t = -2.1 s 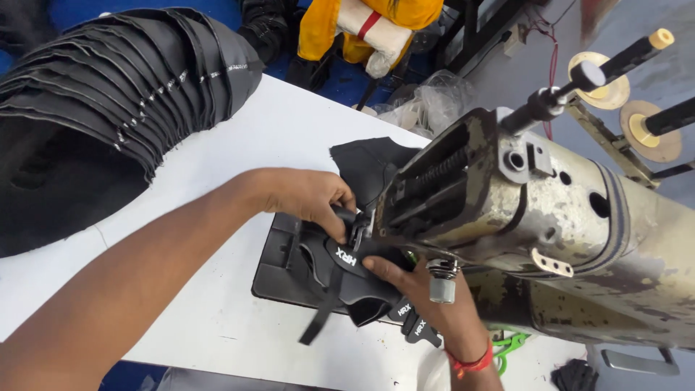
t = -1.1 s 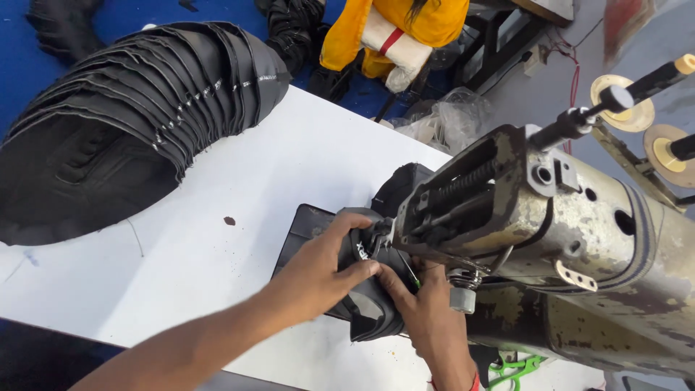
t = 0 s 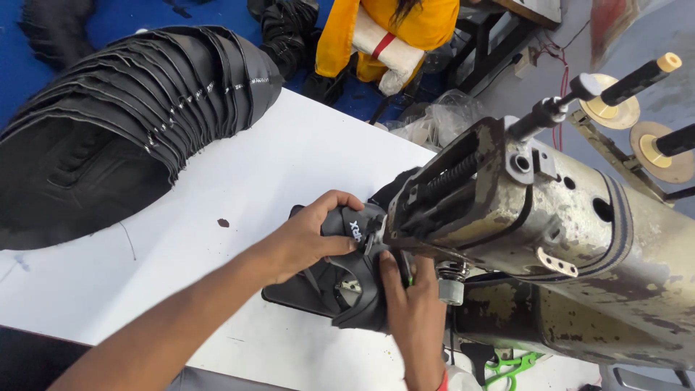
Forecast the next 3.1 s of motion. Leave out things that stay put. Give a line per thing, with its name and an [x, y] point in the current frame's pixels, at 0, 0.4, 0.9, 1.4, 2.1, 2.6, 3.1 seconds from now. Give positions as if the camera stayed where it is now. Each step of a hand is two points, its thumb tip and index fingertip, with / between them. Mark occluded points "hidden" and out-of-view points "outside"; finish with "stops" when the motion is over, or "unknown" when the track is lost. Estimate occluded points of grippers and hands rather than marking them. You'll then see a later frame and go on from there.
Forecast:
black shoe upper with HRX logo: [353, 266] [354, 251] [348, 248] [348, 262] [340, 261] [339, 280] [345, 289]
black shoe upper with pull loop: [395, 188] [375, 164] [328, 172] [328, 172] [328, 172] [328, 172] [264, 186]
green-handled thread snips: [408, 269] [412, 280] [417, 293] [420, 284] [402, 292] [410, 282] hidden
left hand: [356, 248]/[362, 212] [347, 251]/[330, 213] [352, 265]/[328, 222] [344, 275]/[343, 248] [356, 220]/[347, 210] [282, 235]/[279, 227] [281, 253]/[295, 222]
right hand: [391, 261]/[399, 240] [410, 246]/[406, 237] [394, 271]/[399, 258] [397, 266]/[400, 254] [397, 283]/[403, 255] [405, 274]/[407, 258] [432, 303]/[432, 285]

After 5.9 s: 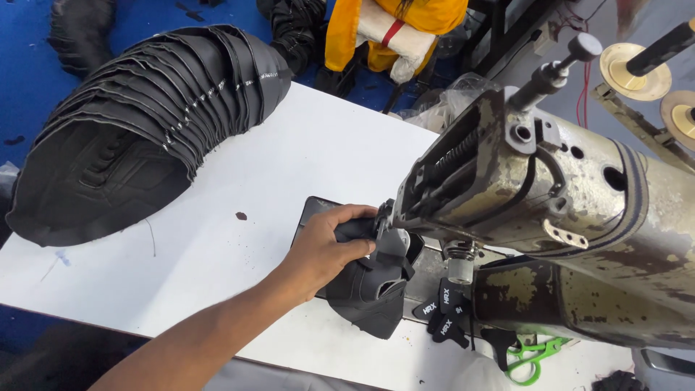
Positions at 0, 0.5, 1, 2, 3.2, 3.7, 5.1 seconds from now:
left hand: [372, 250]/[378, 219] [372, 246]/[378, 216] [364, 283]/[377, 238] [365, 251]/[364, 242] [365, 258]/[366, 240] [370, 255]/[367, 240] [371, 253]/[364, 241]

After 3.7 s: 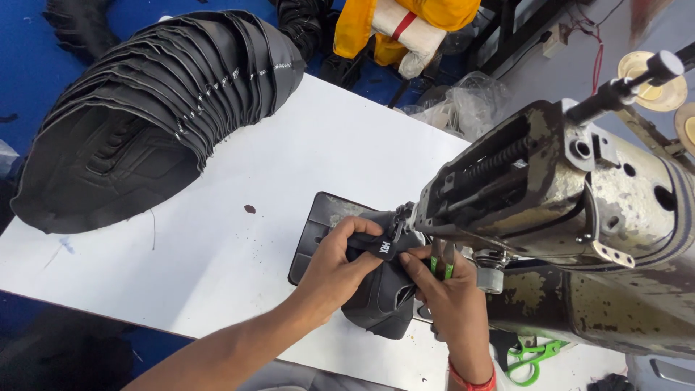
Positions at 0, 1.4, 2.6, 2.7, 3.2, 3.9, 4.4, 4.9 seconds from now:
black shoe upper with HRX logo: [382, 282] [384, 281] [378, 266] [378, 270] [380, 265] [378, 244] [384, 241] [383, 220]
green-handled thread snips: [442, 262] [451, 262] [440, 261] [441, 267] [440, 261] [421, 319] [404, 330] [410, 300]
left hand: [385, 252]/[382, 236] [387, 251]/[378, 238] [378, 249]/[383, 245] [380, 250]/[382, 244] [379, 242]/[379, 237] [378, 250]/[381, 234] [380, 250]/[386, 220] [388, 229]/[391, 205]
right hand: [409, 259]/[408, 258] [417, 259]/[415, 252] [405, 256]/[415, 239] [406, 255]/[416, 239] [407, 246]/[412, 241] [397, 290]/[413, 272] [383, 301]/[398, 275] [398, 281]/[410, 253]

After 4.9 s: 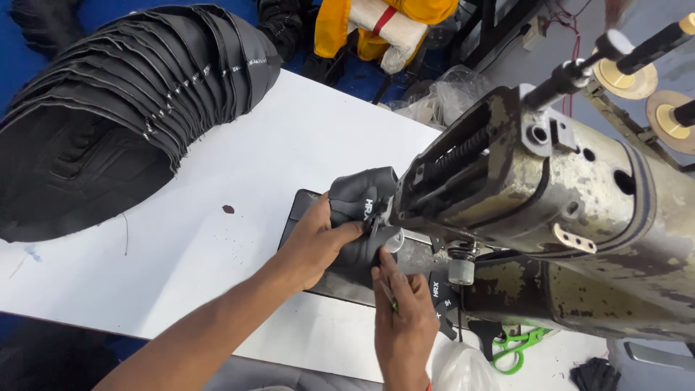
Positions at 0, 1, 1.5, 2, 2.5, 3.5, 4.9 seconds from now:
black shoe upper with HRX logo: [361, 217] [365, 210] [345, 233] [354, 244] [355, 243] [363, 220] [363, 203]
green-handled thread snips: [389, 296] [390, 288] [390, 285] [391, 283] hidden hidden [361, 342]
left hand: [366, 226]/[369, 202] [368, 209]/[362, 199] [356, 324]/[364, 305] [353, 233]/[351, 203] [355, 246]/[361, 213] [375, 204]/[392, 190] [368, 157]/[371, 170]
right hand: [377, 278]/[388, 249] [381, 269]/[393, 239] [380, 281]/[389, 248] [396, 279]/[392, 242] [406, 265]/[392, 237] [409, 255]/[407, 231] [354, 338]/[357, 319]

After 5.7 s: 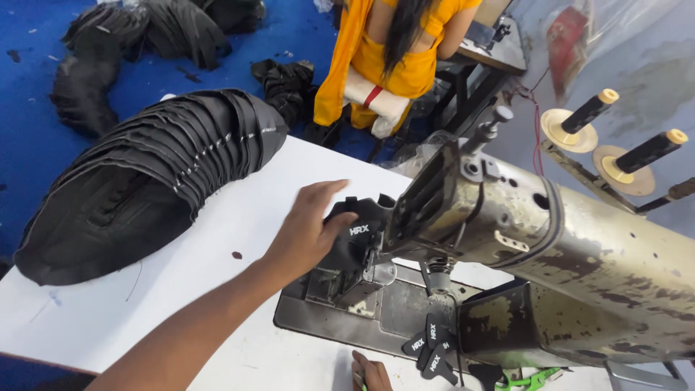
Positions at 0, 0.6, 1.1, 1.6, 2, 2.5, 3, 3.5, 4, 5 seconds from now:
plain black shoe upper: [103, 223] [103, 223] [105, 225] [86, 288] [242, 281] [233, 310] [344, 359] [366, 369] [369, 370] [362, 374]
black HRX patch with strap: [437, 365] [437, 365] [436, 368] [453, 360] [444, 348] [416, 347] [418, 357] [422, 373] outside outside
green-handled thread snips: [361, 381] [442, 362] [462, 381] [473, 373] [462, 370] [443, 379] [462, 377] [490, 374] outside [422, 370]
left hand: [348, 215]/[343, 186] [270, 336]/[270, 337] [71, 254]/[16, 239] [68, 279]/[49, 269] [243, 311]/[237, 283] [290, 355]/[271, 327] outside/[323, 379] [367, 381]/[356, 355] [367, 374]/[359, 352] outside/[361, 351]
right hand: [354, 370]/[355, 355] [423, 363]/[440, 354] [448, 363]/[457, 355] [459, 359]/[453, 354] [443, 358]/[441, 355] [421, 374]/[425, 368] outside [457, 366]/[457, 357] [378, 381]/[395, 363] [380, 369]/[398, 358]

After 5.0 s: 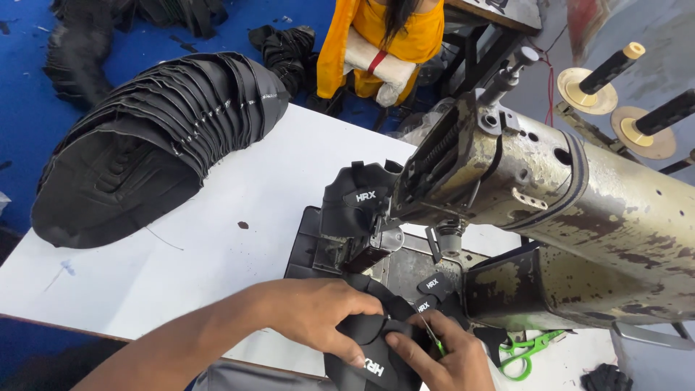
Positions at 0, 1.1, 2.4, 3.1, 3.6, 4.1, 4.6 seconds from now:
plain black shoe upper: [375, 342] [374, 346] [370, 350] [369, 347] [366, 335] [362, 313] [363, 265]
black HRX patch with strap: [372, 364] [375, 357] [374, 351] [371, 347] [363, 335] [356, 315] [356, 266]
green-handled thread snips: [433, 338] [434, 326] [433, 323] [431, 320] [433, 321] [423, 304] [414, 247]
left hand: [359, 366]/[373, 320] [360, 364]/[373, 317] [372, 343]/[358, 323] [371, 337]/[354, 323] [362, 325]/[354, 313] [355, 303]/[351, 293] [353, 255]/[355, 252]
right hand: [392, 338]/[409, 327] [390, 327]/[410, 326] [389, 322]/[409, 317] [388, 320]/[407, 313] [388, 338]/[410, 298] [376, 315]/[408, 293] [373, 261]/[398, 238]

